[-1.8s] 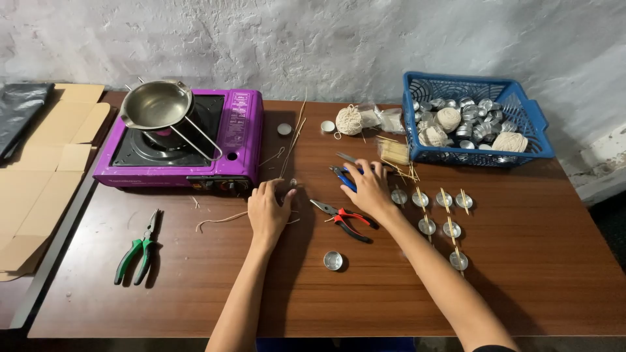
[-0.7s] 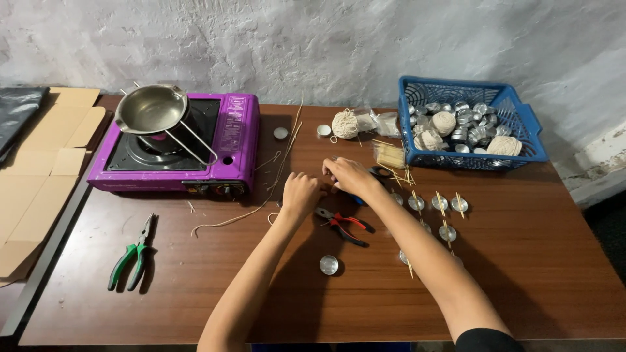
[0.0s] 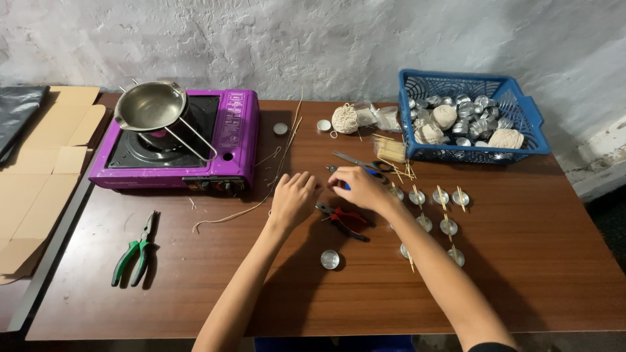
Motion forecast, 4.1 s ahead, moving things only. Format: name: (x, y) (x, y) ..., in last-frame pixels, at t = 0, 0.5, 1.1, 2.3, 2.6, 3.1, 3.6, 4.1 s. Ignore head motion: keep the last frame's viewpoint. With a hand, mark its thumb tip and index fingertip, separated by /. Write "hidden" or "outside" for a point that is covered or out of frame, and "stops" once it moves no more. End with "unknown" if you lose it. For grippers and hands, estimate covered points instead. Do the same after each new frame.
short wick with metal tab: hidden (323, 200) (301, 198) stops
left hand: (320, 191)/(312, 188) (322, 197)/(322, 199) (304, 196)/(303, 195) stops
right hand: (333, 188)/(330, 186) (323, 207)/(324, 199) (377, 152)/(374, 154) (363, 154)/(362, 156) (364, 151)/(364, 155) (365, 145)/(368, 153) (366, 147)/(366, 150) (353, 148)/(355, 147)

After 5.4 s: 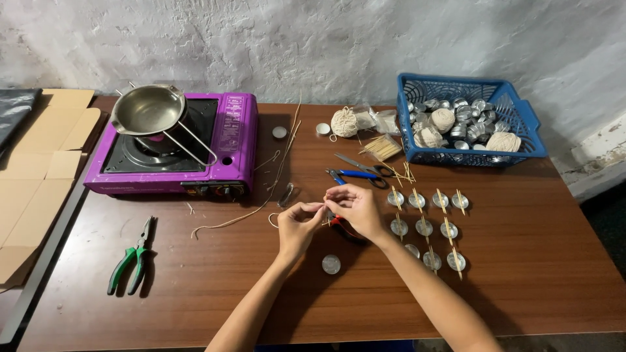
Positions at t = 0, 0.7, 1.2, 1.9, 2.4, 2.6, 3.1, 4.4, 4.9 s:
left hand: (327, 208)/(322, 209) (323, 203)/(319, 203) (318, 203)/(314, 202) stops
right hand: (325, 204)/(327, 191) (327, 202)/(330, 191) (390, 154)/(390, 150) (396, 143)/(392, 134) (398, 141)/(404, 128) (399, 145)/(405, 126) (401, 146)/(398, 143) (406, 162)/(412, 168) (397, 183)/(405, 181)

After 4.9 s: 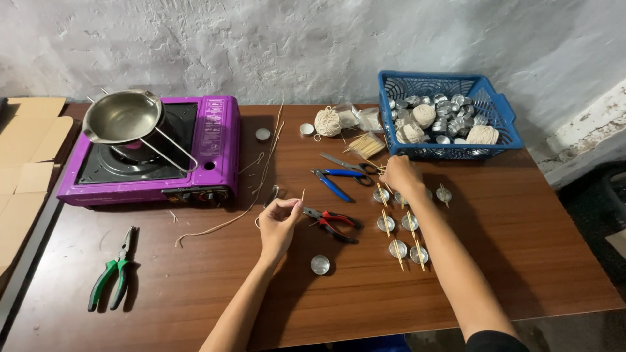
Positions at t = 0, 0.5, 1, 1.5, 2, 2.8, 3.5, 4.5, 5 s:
wooden toothpick: (302, 198) (302, 197) (313, 204) (312, 203) (313, 203) (311, 204) (312, 208) stops
wooden toothpick: (382, 172) (376, 164) (314, 210) (314, 205) (314, 203) (312, 205) (314, 210) stops
left hand: (302, 203)/(298, 204) (302, 203)/(298, 204) (315, 207)/(311, 207) (319, 209)/(314, 209) (320, 211)/(314, 208) (318, 211)/(313, 208) (313, 208)/(312, 202) (318, 214)/(316, 210) (318, 210)/(317, 210)
right hand: (382, 179)/(390, 178) (375, 167)/(376, 164) (314, 211)/(314, 201) (315, 212)/(315, 202) (314, 215)/(313, 202) (313, 215)/(312, 205) (319, 215)/(318, 206) stops

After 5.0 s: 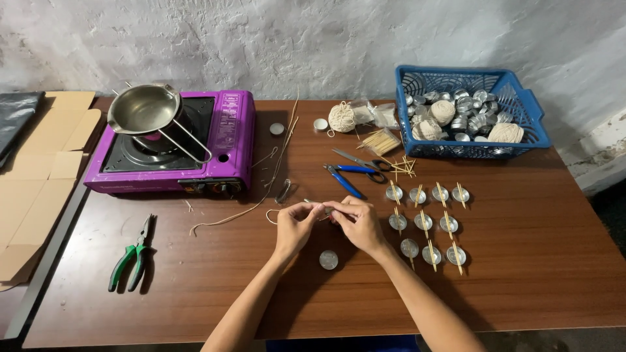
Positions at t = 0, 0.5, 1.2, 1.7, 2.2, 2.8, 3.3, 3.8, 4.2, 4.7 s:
wooden toothpick: (325, 205) (323, 207) (324, 203) (328, 205) (323, 211) (316, 219) (325, 207) stops
wooden toothpick: (326, 206) (324, 208) (326, 204) (329, 206) (323, 212) (317, 220) (326, 208) stops
left hand: (327, 206)/(327, 206) (321, 203)/(323, 206) (329, 207)/(325, 205) (319, 207)/(320, 204) (319, 213)/(317, 210) (314, 216)/(313, 213) (324, 206)/(325, 206) (319, 206)/(319, 204) (320, 206)/(320, 204) (321, 207)/(315, 197)
right hand: (332, 213)/(325, 201) (333, 211)/(322, 205) (335, 206)/(324, 200) (339, 207)/(328, 202) (336, 213)/(324, 207) (327, 221)/(317, 214) (333, 210)/(323, 202) stops

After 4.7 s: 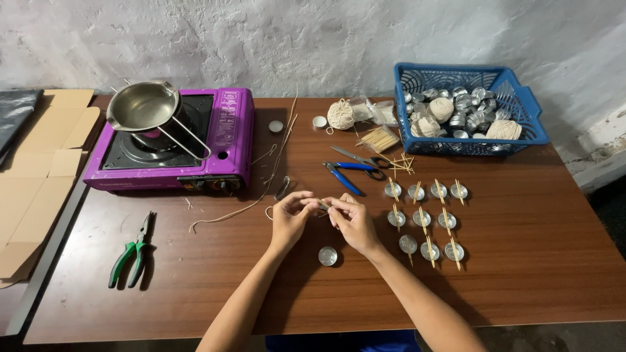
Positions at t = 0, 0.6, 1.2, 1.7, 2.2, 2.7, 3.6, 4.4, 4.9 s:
wooden toothpick: (323, 203) (324, 205) (323, 206) (319, 211) (316, 217) (323, 211) (330, 207) (328, 202) (327, 202)
wooden toothpick: (324, 204) (325, 206) (324, 207) (320, 212) (317, 218) (325, 212) (332, 208) (330, 204) (329, 203)
left hand: (320, 204)/(315, 195) (324, 205)/(319, 199) (323, 206)/(317, 199) (312, 209)/(317, 206) (315, 219)/(315, 212) (319, 212)/(312, 202) (316, 209)/(311, 200) (313, 206)/(307, 198) (314, 206)/(307, 196)
right hand: (332, 210)/(325, 199) (332, 209)/(323, 198) (331, 208)/(322, 201) (330, 212)/(319, 207) (327, 217)/(320, 218) (322, 216)/(321, 213) (429, 188)/(430, 192) (420, 192)/(419, 192) (420, 190)/(423, 186)

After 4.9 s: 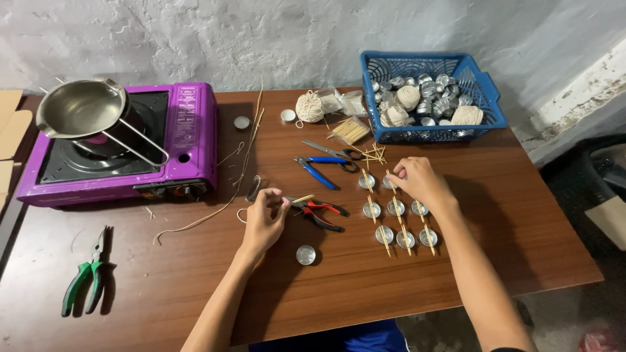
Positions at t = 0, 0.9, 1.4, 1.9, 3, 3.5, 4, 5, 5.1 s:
red and black pliers: (310, 209) (310, 209) (306, 210) (303, 211) (302, 211) (294, 214) stops
wooden toothpick: (301, 198) (299, 205) (298, 201) (277, 193) (282, 189) stops
wooden toothpick: (303, 199) (300, 206) (299, 202) (278, 194) (283, 189) stops
short wick with metal tab: (289, 202) hidden hidden hidden (277, 194) stops
left hand: (288, 204)/(279, 194) (299, 208)/(286, 193) (295, 200)/(298, 198) (275, 192)/(279, 187) stops
right hand: (392, 179)/(395, 175) (301, 209)/(300, 209) (298, 207)/(300, 199) (312, 219)/(317, 207) (313, 209)/(326, 222) (306, 213)/(318, 224) (306, 213)/(319, 225) (305, 213)/(314, 218) (306, 215)/(317, 220)

